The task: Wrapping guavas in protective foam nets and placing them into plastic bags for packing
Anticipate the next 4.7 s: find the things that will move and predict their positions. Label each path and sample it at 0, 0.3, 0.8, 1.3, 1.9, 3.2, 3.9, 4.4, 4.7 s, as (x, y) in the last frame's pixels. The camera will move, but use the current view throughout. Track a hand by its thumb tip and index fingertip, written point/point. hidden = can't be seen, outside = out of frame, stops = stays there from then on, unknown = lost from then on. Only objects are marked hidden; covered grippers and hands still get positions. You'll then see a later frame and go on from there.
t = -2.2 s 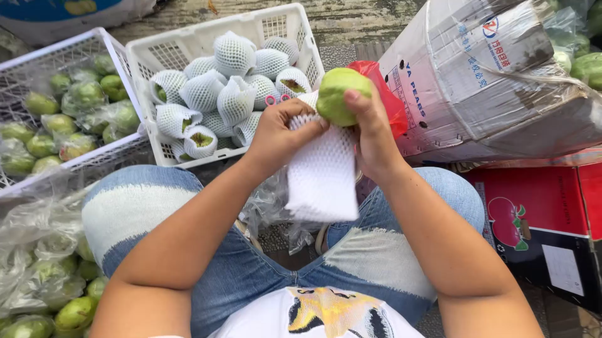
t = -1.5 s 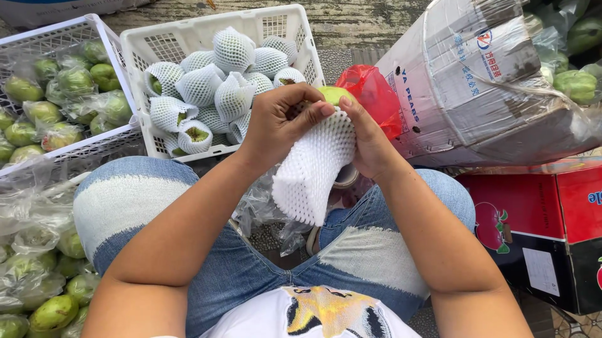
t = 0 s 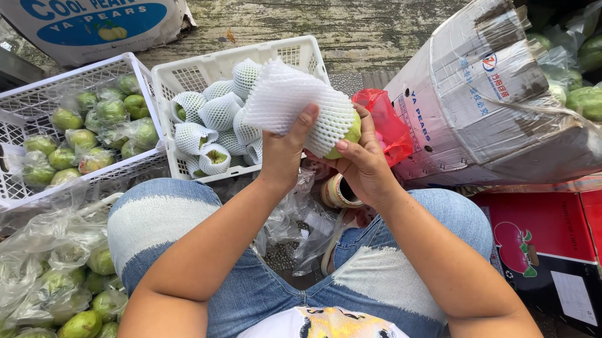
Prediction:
green guava: (334, 130) (322, 131) (330, 153) (326, 144) (345, 143) (340, 137) (331, 123) (343, 115) (313, 123)
white foam net sleeve: (299, 108) (289, 103) (314, 111) (310, 106) (326, 102) (337, 109) (348, 100) (360, 100) (336, 113)
left hand: (316, 108)/(306, 91) (307, 99)/(296, 92) (326, 117)/(340, 123) (312, 104)/(343, 120) (327, 131)/(356, 120) (347, 136)/(346, 125) (350, 162)/(308, 97) (357, 176)/(311, 84) (299, 130)/(294, 91)
right hand: (339, 141)/(349, 104) (315, 163)/(352, 98) (314, 196)/(334, 118) (321, 176)/(348, 98) (331, 152)/(369, 120) (346, 150)/(369, 129) (347, 157)/(371, 97) (352, 145)/(365, 107) (334, 154)/(353, 116)

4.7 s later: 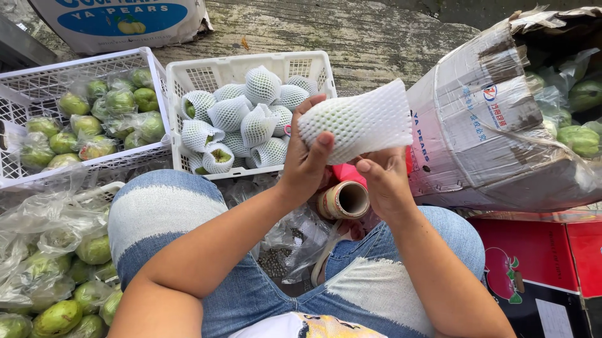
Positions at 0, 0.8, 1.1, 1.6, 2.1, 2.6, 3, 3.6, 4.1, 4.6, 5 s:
green guava: (331, 129) (351, 152) (365, 151) (362, 150) (372, 158) (373, 155) (371, 153) (356, 131) (230, 93) (241, 99) (251, 97)
white foam net sleeve: (355, 122) (367, 147) (379, 144) (373, 145) (377, 146) (380, 144) (378, 143) (362, 128) (236, 90) (256, 90) (263, 89)
blue and pink scissors: (289, 131) (289, 131) (289, 131) (289, 131) (289, 131) (289, 131) (289, 131) (289, 131) (289, 131) (214, 115) (323, 100)
left hand: (319, 134)/(315, 98) (343, 142)/(342, 129) (383, 179)/(352, 113) (384, 183)/(359, 108) (376, 166)/(366, 118) (368, 153)/(365, 119) (388, 198)/(366, 113) (359, 143)/(344, 99) (187, 72)/(248, 74) (191, 77)/(247, 83) (209, 73)/(258, 78)
right hand: (349, 160)/(370, 126) (386, 124)/(390, 134) (407, 113)/(397, 123) (394, 116)/(385, 120) (395, 123)/(368, 122) (403, 120)/(380, 118) (398, 120)/(376, 116) (389, 120)/(378, 114) (306, 145)/(294, 129) (281, 133)/(278, 128) (339, 112)/(331, 110)

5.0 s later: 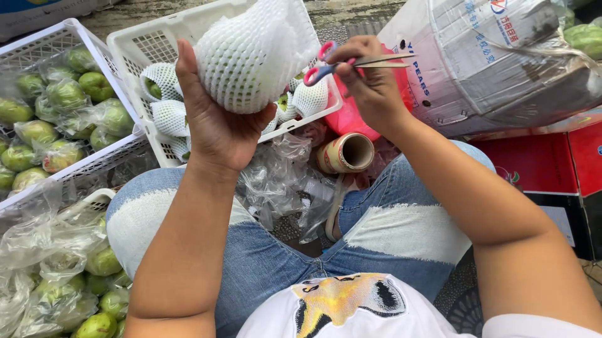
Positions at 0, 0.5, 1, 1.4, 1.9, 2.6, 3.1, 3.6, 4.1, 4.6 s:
green guava: (239, 70) (300, 121) (298, 115) (290, 113) (297, 95) (238, 87) (232, 96) (243, 104) (245, 103) (230, 100)
white foam net sleeve: (252, 56) (289, 107) (287, 99) (280, 98) (301, 79) (262, 72) (260, 79) (266, 90) (270, 90) (261, 86)
blue and pink scissors: (352, 63) (424, 112) (402, 115) (377, 108) (409, 76) (364, 159) (372, 164) (385, 162) (387, 164) (404, 157)
left hand: (182, 51)/(239, 41) (288, 100)/(341, 101) (292, 114)/(340, 106) (288, 112)/(335, 109) (237, 82)/(320, 75) (254, 105)/(212, 47) (245, 119)/(204, 52) (257, 130)/(214, 59) (257, 129)/(217, 59) (236, 121)/(202, 55)
right hand: (343, 65)/(330, 63) (388, 125)/(353, 89) (338, 153)/(336, 90) (335, 149)/(344, 87) (349, 126)/(353, 87) (403, 213)/(339, 174) (416, 219)/(343, 184) (447, 202)/(361, 193) (452, 205)/(362, 193) (474, 196)/(381, 191)

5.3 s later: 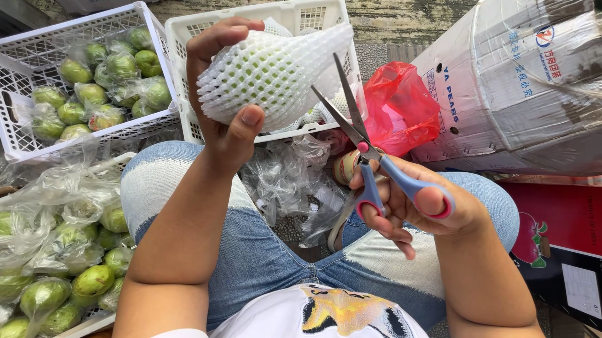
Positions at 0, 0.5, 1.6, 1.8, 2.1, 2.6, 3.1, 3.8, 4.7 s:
green guava: (246, 81) (241, 71) (226, 69) (224, 68) (221, 68) (242, 82) (258, 86) (246, 72) (265, 86)
white foam net sleeve: (270, 77) (266, 63) (252, 64) (252, 63) (250, 63) (266, 77) (283, 79) (272, 62) (286, 79)
blue and pink scissors: (365, 148) (352, 151) (366, 148) (386, 151) (378, 149) (368, 144) (343, 148) (390, 132) (375, 129)
left hand: (253, 106)/(241, 39) (236, 80)/(229, 31) (217, 66)/(219, 25) (223, 71)/(219, 28) (220, 71)/(215, 26) (247, 92)/(237, 40) (251, 86)/(254, 48) (241, 68)/(238, 32) (270, 95)/(257, 49)
right hand: (431, 196)/(356, 187) (355, 218)/(339, 156) (408, 215)/(359, 174) (460, 204)/(372, 188) (454, 197)/(367, 188) (442, 183)/(362, 181) (344, 217)/(336, 153) (456, 184)/(379, 168) (445, 177)/(365, 166)

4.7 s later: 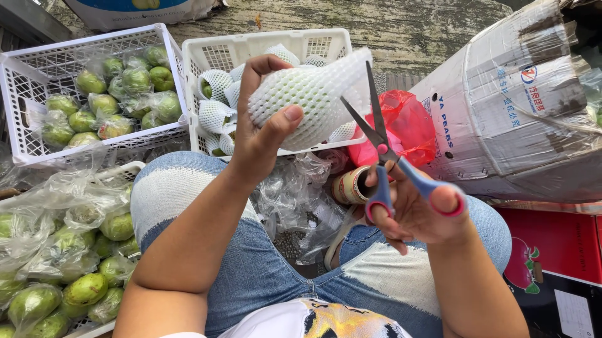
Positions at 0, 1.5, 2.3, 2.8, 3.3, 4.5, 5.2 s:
green guava: (290, 106) (282, 134) (290, 133) (285, 135) (294, 142) (306, 152) (347, 141)
white foam net sleeve: (309, 101) (305, 124) (307, 131) (298, 131) (308, 138) (318, 149) (361, 137)
blue and pink scissors: (384, 149) (361, 165) (357, 158) (348, 156) (341, 158) (347, 157) (423, 141)
left hand: (295, 114)/(284, 75) (306, 166)/(294, 97) (310, 164)/(320, 107) (298, 155)/(314, 103) (301, 161)/(312, 124) (317, 177)/(326, 135) (361, 175)/(337, 94)
right hand: (446, 193)/(372, 182) (361, 213)/(353, 163) (377, 215)/(347, 164) (354, 205)/(350, 170) (347, 214)/(342, 178) (349, 205)/(346, 182) (364, 164)/(395, 133)

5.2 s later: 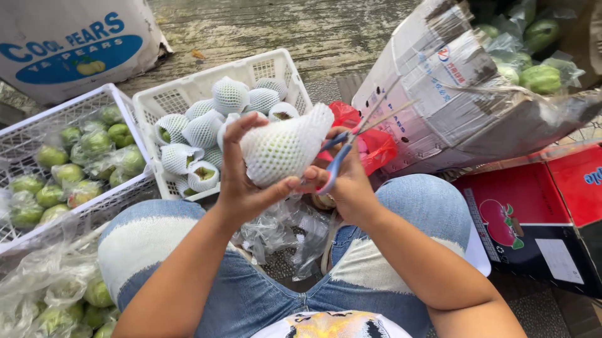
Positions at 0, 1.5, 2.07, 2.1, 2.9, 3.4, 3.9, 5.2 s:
green guava: (275, 153) (209, 127) (234, 138) (233, 136) (233, 141) (242, 153) (245, 163) (260, 182)
white foam net sleeve: (286, 146) (225, 114) (249, 125) (248, 123) (249, 130) (257, 141) (259, 153) (271, 171)
blue and pink scissors: (352, 134) (301, 158) (300, 153) (300, 151) (300, 153) (298, 156) (294, 162) (305, 164)
left hand: (297, 180)/(253, 114) (233, 138)/(194, 94) (254, 151)/(218, 104) (253, 150)/(218, 104) (259, 165)/(220, 110) (267, 174)/(237, 122) (267, 192)/(247, 140) (275, 209)/(264, 161)
right hand: (304, 168)/(328, 134) (302, 207)/(298, 176) (298, 200)/(298, 166) (299, 198)/(299, 165) (302, 204)/(302, 180) (298, 212)/(300, 184) (293, 217)/(296, 190) (305, 215)/(307, 187)

